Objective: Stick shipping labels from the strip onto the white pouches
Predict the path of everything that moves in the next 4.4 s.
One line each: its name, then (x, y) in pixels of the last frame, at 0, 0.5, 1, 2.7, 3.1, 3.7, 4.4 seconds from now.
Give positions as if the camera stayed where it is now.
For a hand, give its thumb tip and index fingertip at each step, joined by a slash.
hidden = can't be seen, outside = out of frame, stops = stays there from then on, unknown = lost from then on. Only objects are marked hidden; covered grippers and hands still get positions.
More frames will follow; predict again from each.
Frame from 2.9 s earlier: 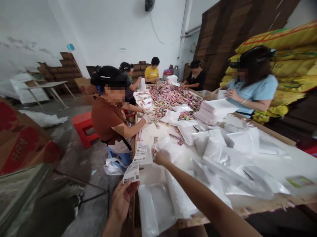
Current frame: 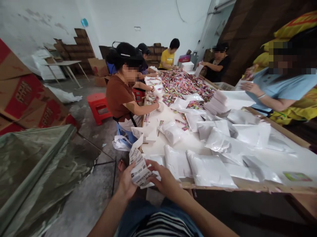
strip of shipping labels: (139, 168) (127, 162) hidden (151, 166) (142, 169) (164, 177) (152, 158)
printed shipping label: (140, 174) (140, 176) (150, 160) (164, 158) stops
printed shipping label: hidden hidden hidden (155, 170) (180, 163) (186, 161) (186, 161)
printed shipping label: hidden hidden hidden hidden hidden (165, 185) (204, 170)
right hand: (152, 176)/(147, 166) (159, 177)/(156, 181) (151, 159)/(154, 151) (179, 178)/(178, 181) (180, 154)/(179, 147) (175, 175)/(173, 172) (224, 156)/(223, 160)

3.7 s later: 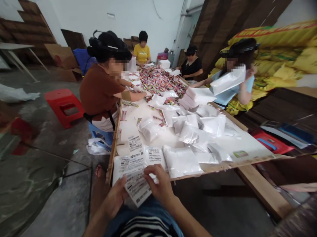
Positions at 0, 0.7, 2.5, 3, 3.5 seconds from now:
strip of shipping labels: (135, 181) (121, 163) (109, 185) (81, 189) (110, 183)
printed shipping label: (139, 188) (173, 166) (176, 166) (176, 166) hidden
printed shipping label: hidden hidden (109, 198) (135, 172) (138, 171)
left hand: (131, 172)/(135, 168) (128, 168)/(126, 160) (110, 180)/(120, 175) (82, 183)/(92, 175) (117, 182)/(117, 177)
right hand: (146, 177)/(143, 175) (188, 150)/(188, 154) (126, 205)/(122, 211) (132, 168)/(133, 154) (154, 127)/(157, 131)

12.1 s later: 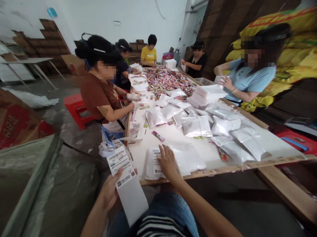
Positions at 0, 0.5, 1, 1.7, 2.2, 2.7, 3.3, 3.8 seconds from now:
strip of shipping labels: (122, 168) (141, 161) (145, 165) (134, 163) (132, 159) (143, 160) (143, 171) (126, 164)
white pouch: hidden hidden (204, 143) (204, 143) (205, 126) (182, 161) stops
printed shipping label: hidden (143, 168) (151, 174) (185, 156) (184, 157) hidden hidden hidden
printed shipping label: hidden hidden hidden hidden hidden hidden (145, 177) (177, 164)
left hand: (125, 167)/(130, 165) (148, 175)/(148, 166) (146, 165)/(150, 162) (137, 164)/(138, 160) (135, 163)/(135, 160) (145, 176)/(144, 171) (143, 165)/(149, 162) (124, 164)/(124, 157)
right hand: (158, 156)/(157, 148) (156, 170)/(152, 165) (160, 181)/(158, 182) (186, 151)/(189, 144) (220, 127)/(214, 124) (155, 159)/(152, 152) (153, 184)/(153, 179) (183, 149)/(181, 151)

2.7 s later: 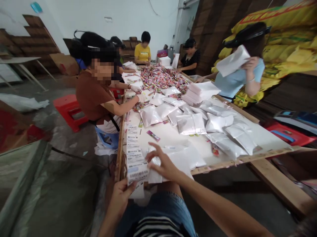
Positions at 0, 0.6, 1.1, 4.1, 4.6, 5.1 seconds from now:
strip of shipping labels: (135, 165) (136, 176) (116, 171) hidden hidden (133, 166)
white pouch: (225, 145) (225, 145) (225, 145) (222, 128) (174, 157) (174, 157)
white pouch: (242, 138) (242, 138) (242, 138) (242, 138) (241, 132) (201, 150)
printed shipping label: hidden (138, 183) (168, 168) hidden hidden hidden
left hand: (138, 182)/(137, 176) (136, 170)/(143, 166) (116, 169)/(116, 162) unknown
right hand: (148, 163)/(145, 155) (146, 190)/(145, 184) (174, 152)/(173, 155) (225, 143)/(220, 134) (245, 134)/(244, 130) (205, 157)/(199, 149)

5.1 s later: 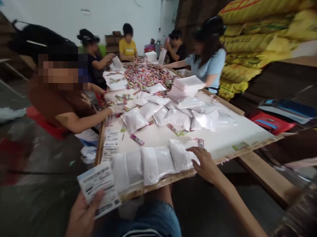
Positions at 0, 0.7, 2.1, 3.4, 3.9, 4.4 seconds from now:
strip of shipping labels: (99, 190) (77, 208) (87, 187) (81, 178) (83, 187) (77, 188)
white pouch: (183, 155) (178, 161) stops
white pouch: (135, 120) (135, 120) (135, 120) (135, 120) (135, 120) (136, 110)
printed shipping label: hidden (79, 212) (121, 171) stops
printed shipping label: hidden hidden hidden (146, 178) (176, 157) (175, 154)
left hand: (106, 190)/(100, 179) (81, 191)/(96, 180) (86, 189)/(89, 181) (94, 184)/(95, 175) (92, 184)/(98, 178) (82, 188)/(91, 181)
right hand: (187, 163)/(180, 154) (89, 226)/(83, 235) (155, 150)/(156, 147) (179, 147)/(173, 152) (165, 148)/(169, 137) (128, 116)/(131, 119)

